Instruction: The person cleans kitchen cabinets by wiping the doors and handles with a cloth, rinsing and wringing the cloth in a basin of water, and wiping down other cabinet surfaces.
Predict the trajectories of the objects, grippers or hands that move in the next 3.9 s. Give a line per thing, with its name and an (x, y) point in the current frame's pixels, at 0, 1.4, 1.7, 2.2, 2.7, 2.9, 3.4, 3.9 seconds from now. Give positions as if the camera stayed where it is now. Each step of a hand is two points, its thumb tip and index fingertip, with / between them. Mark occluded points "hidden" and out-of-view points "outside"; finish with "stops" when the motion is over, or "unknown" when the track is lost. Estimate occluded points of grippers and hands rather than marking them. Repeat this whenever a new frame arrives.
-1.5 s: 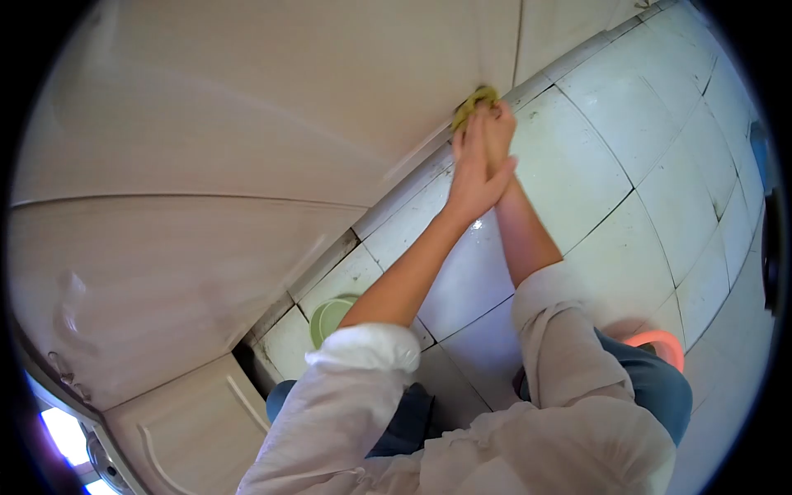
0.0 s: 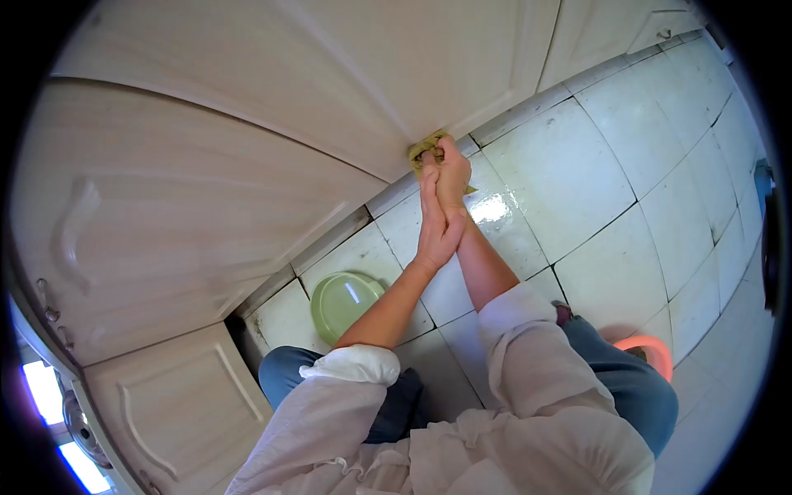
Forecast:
yellow-green cleaning cloth: (428, 150) (419, 125) (343, 35) outside (413, 140) (357, 26) (368, 45) outside
left hand: (459, 210)/(434, 169) (434, 205)/(399, 146) (391, 170)/(275, 132) (379, 155)/(265, 105) (467, 252)/(422, 195) (458, 190)/(366, 113) (449, 164)/(352, 105) (517, 129)/(463, 30)
right hand: (422, 154)/(429, 156) (376, 146)/(401, 134) (256, 102)/(301, 15) (209, 53)/outside (400, 145)/(400, 118) (367, 59)/(366, 20) (341, 52)/(333, 23) (454, 6)/outside

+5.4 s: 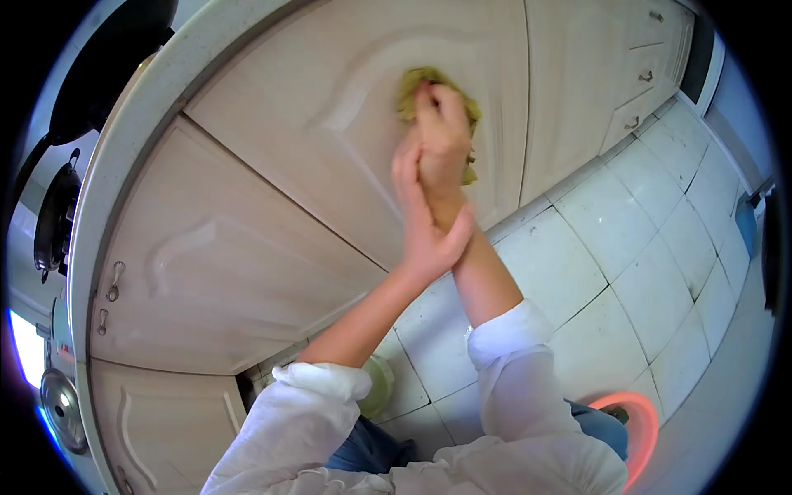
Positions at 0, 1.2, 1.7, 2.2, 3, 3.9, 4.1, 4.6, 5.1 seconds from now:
yellow-green cleaning cloth: (433, 101) (409, 265) (393, 273) (505, 214) (687, 39) stops
small green plastic basin: (374, 385) (374, 385) (374, 385) (374, 385) (360, 381) (517, 282) (610, 234) (692, 142) (692, 125)
left hand: (464, 215)/(416, 153) (427, 311)/(401, 282) (402, 315)/(381, 292) (418, 336)/(427, 318) (339, 398)/(341, 394) (454, 310)/(457, 309) (533, 262)/(534, 262) (649, 138)/(647, 148) (669, 116)/(664, 124)
right hand: (415, 116)/(416, 96) (399, 270)/(410, 256) (386, 275)/(393, 268) (500, 212)/(500, 206) (384, 371)/(380, 359) (558, 285)/(556, 270) (651, 242)/(645, 230) (726, 151)/(716, 141) (718, 124)/(707, 114)

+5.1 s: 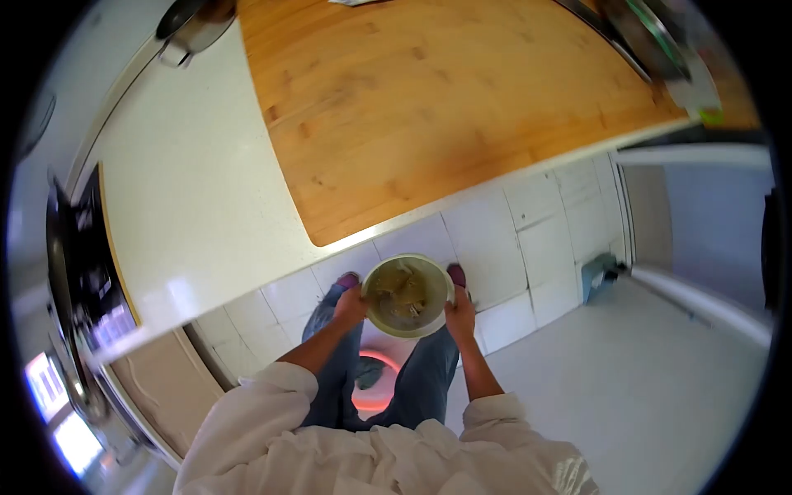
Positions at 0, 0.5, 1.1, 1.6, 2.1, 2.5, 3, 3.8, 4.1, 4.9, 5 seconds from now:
yellow-green cleaning cloth: (403, 291) (403, 291) (403, 291) (403, 291) (358, 336) (359, 342) (358, 335) (361, 320) (362, 315) (360, 328) (361, 327)
small green plastic basin: (407, 296) (427, 278) (390, 278) (373, 276) stops
left hand: (369, 296)/(371, 290) (400, 303)/(400, 299) (379, 305)/(378, 301) (368, 301)/(366, 298) (358, 290)/(357, 286) (357, 285)/(364, 278) (366, 285)/(349, 290) (360, 285)/(351, 282) (374, 283)/(353, 285) (351, 292)/(348, 286) (351, 294)/(347, 288)
right hand: (448, 302)/(452, 287) (457, 261)/(450, 248) (398, 258)/(387, 252) (367, 271)/(357, 270) (365, 285)/(363, 282) (362, 300)/(363, 293) (364, 280)/(358, 272) (363, 286)/(368, 286) (366, 273)/(369, 269) (360, 297)/(359, 297) (359, 294)/(358, 293)

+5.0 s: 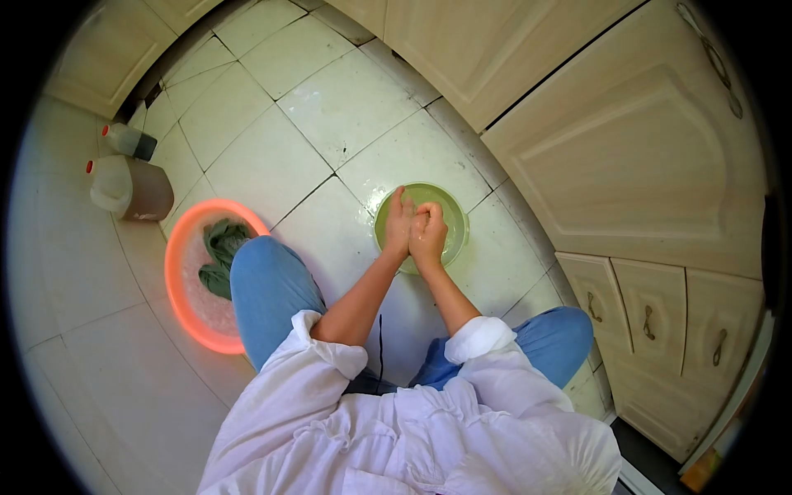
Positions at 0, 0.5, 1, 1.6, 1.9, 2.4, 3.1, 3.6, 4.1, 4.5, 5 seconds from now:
yellow-green cleaning cloth: (411, 231) (418, 230) (425, 229) (427, 230) (438, 223) (426, 267) (435, 260) (418, 277) (441, 256) (460, 238) (485, 215)
left hand: (407, 197)/(404, 188) (418, 225)/(409, 191) (415, 195)/(427, 196) (422, 191)/(430, 201) (443, 192)/(434, 197) (454, 259)/(442, 255) (423, 239)/(442, 200) (440, 278)/(433, 268) (423, 243)/(429, 216) (428, 234)/(449, 215) (452, 221)/(435, 172)
right hand: (418, 212)/(419, 209) (423, 222)/(425, 215) (420, 214)/(434, 221) (424, 243)/(425, 230) (432, 245)/(430, 207) (440, 246)/(425, 225) (426, 239)/(420, 245) (430, 255)/(426, 231) (404, 246)/(403, 239) (414, 258)/(428, 254) (455, 197)/(448, 183)

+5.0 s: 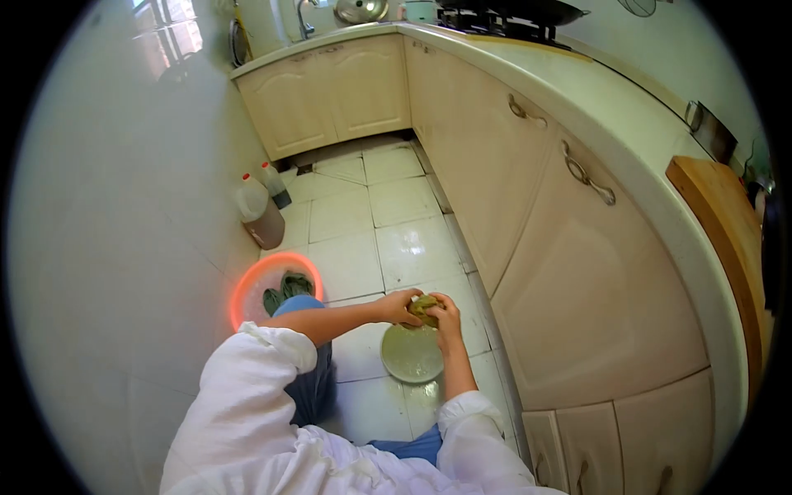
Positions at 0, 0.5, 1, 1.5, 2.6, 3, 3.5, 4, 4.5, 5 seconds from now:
yellow-green cleaning cloth: (424, 309) (434, 280) (463, 274) (459, 266) (428, 253) (423, 161) (471, 83) (463, 175) (472, 96) (461, 94)
left hand: (413, 316)/(416, 285) (420, 258)/(422, 237) (426, 274)/(439, 268) (455, 282)/(472, 246) (421, 218)/(435, 208) (424, 163)/(422, 159) (468, 74)/(461, 76) (481, 165)/(480, 163) (494, 90)/(486, 78) (505, 106)/(500, 90)
right hand: (422, 304)/(423, 296) (472, 294)/(466, 293) (510, 282)/(508, 276) (473, 242)/(470, 244) (458, 243)/(467, 237) (425, 179)/(434, 178) (449, 107)/(439, 93) (462, 142)/(457, 128) (456, 109)/(447, 83) (443, 107)/(448, 85)

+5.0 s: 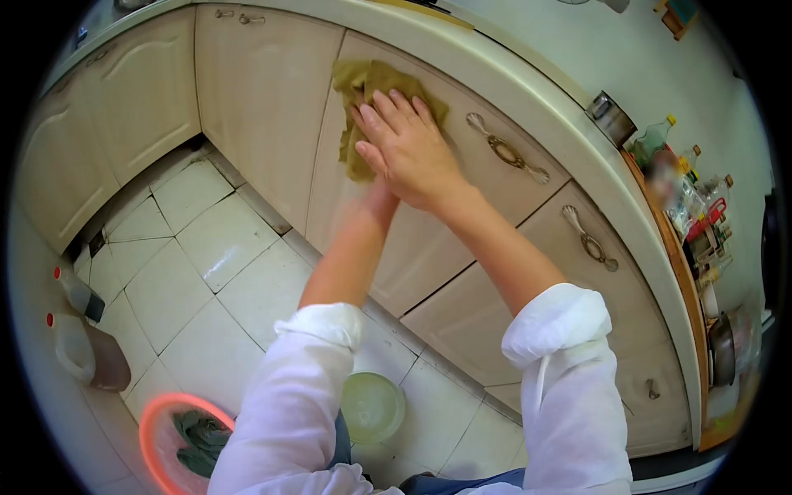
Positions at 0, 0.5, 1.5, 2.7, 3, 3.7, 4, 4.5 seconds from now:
yellow-green cleaning cloth: (377, 109) (488, 189) (392, 153) (376, 249) (368, 247) (392, 270) (446, 208) (365, 254)
left hand: (438, 123)/(426, 97) (509, 226)/(520, 188) (427, 161)/(419, 140) (418, 250)/(405, 225) (409, 250)/(400, 226) (435, 276)/(427, 250) (500, 234)/(493, 205) (395, 264)/(389, 244)
right hand: (371, 146)/(375, 102) (474, 258)/(513, 212) (388, 196)/(410, 151) (386, 285)/(393, 244) (388, 277)/(393, 239) (433, 291)/(420, 265) (520, 242)/(493, 210) (393, 284)/(383, 258)

